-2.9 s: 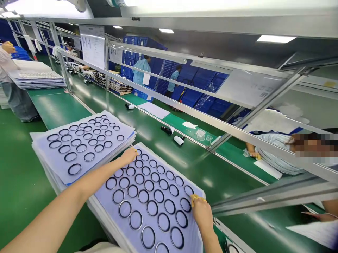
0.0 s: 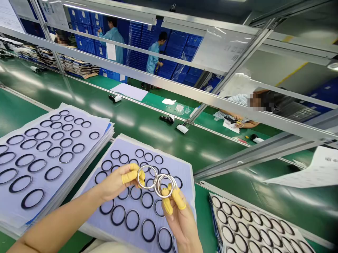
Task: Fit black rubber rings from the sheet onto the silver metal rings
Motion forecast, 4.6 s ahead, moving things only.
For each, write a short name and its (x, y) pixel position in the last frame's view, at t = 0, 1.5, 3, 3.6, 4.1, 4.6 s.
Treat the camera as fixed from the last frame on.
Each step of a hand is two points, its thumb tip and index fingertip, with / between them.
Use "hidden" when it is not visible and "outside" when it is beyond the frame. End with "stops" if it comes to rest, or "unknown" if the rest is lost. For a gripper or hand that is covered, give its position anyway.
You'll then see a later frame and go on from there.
stack of silver metal rings: (165, 186) (161, 156) (172, 196) (182, 219) (173, 244) outside
left hand: (140, 170)/(139, 178) (147, 154)/(147, 151) (155, 159)/(155, 157) (166, 178)/(162, 185) (155, 227)/(152, 229) outside/(176, 249)
right hand: (173, 188)/(166, 191) (160, 157)/(159, 156) (176, 204)/(174, 197) (185, 231)/(179, 222) outside/(166, 249) outside

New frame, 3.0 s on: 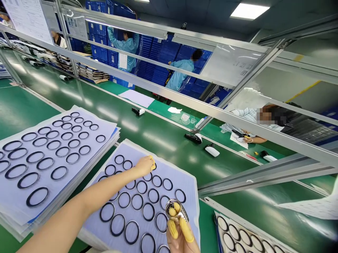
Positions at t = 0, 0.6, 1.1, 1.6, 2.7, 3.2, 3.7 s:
stack of silver metal rings: (176, 211) (186, 238) outside outside outside outside outside
left hand: (160, 168)/(159, 165) (172, 191)/(166, 197) (161, 242)/(157, 245) outside outside outside outside
right hand: (180, 220)/(177, 211) (189, 251)/(182, 240) outside outside outside outside outside

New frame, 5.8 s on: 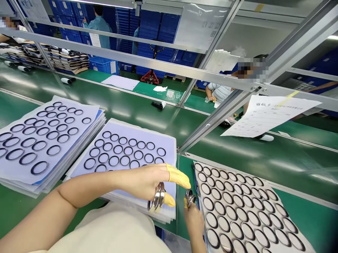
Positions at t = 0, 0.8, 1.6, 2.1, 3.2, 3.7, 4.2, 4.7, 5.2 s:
stack of silver metal rings: (158, 196) (159, 211) (149, 215) (148, 213) (154, 218) (160, 226) (155, 224) (153, 220) (148, 207)
single silver and black ring: (189, 196) hidden (179, 194) stops
left hand: (180, 208)/(191, 193) (161, 205)/(184, 206) (150, 202)/(155, 207) (149, 206)/(155, 209) (138, 231)/(129, 235) (137, 243)/outside (144, 206)/(144, 249) (152, 227)/(146, 240) (147, 211)/(141, 217)
right hand: (186, 198)/(186, 203) (148, 218)/(139, 223) (126, 225)/(121, 209) (133, 217)/(125, 217) (144, 214)/(137, 227) outside/(149, 194) unknown

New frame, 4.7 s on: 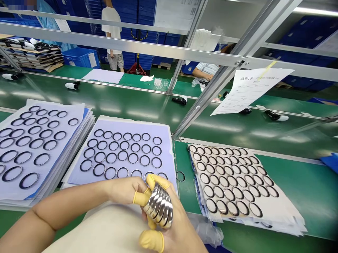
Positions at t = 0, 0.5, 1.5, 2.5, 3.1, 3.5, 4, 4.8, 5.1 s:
stack of silver metal rings: (159, 206) (152, 196) (154, 190) (153, 189) (161, 202) (165, 208) (162, 202) (170, 207) (162, 206)
left hand: (159, 213)/(155, 226) (151, 199)/(147, 206) (150, 187)/(142, 197) (148, 182)/(152, 194) (154, 197)/(159, 201) (156, 201)/(160, 204) (145, 231)/(140, 229) (162, 203)/(155, 221) (160, 204)/(157, 211)
right hand: (133, 249)/(146, 178) (151, 228)/(146, 189) (166, 217)/(141, 204) (171, 210)/(158, 194) (143, 219)/(134, 207) (143, 214)/(137, 207) (142, 213)/(139, 213) (161, 251)/(155, 181) (150, 242)/(162, 172)

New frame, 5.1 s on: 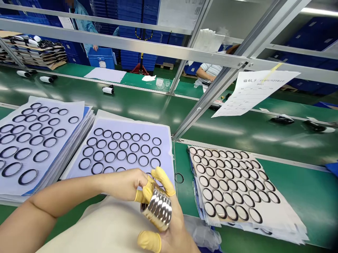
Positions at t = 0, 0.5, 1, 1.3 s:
stack of silver metal rings: (158, 208) (154, 195) (157, 191) (154, 191)
left hand: (156, 206)/(152, 213) (148, 186)/(153, 194) (139, 191)/(132, 194) (136, 197)/(134, 200)
right hand: (143, 245)/(159, 174) (147, 227)/(135, 212) (149, 210)/(138, 199) (143, 210)/(133, 199)

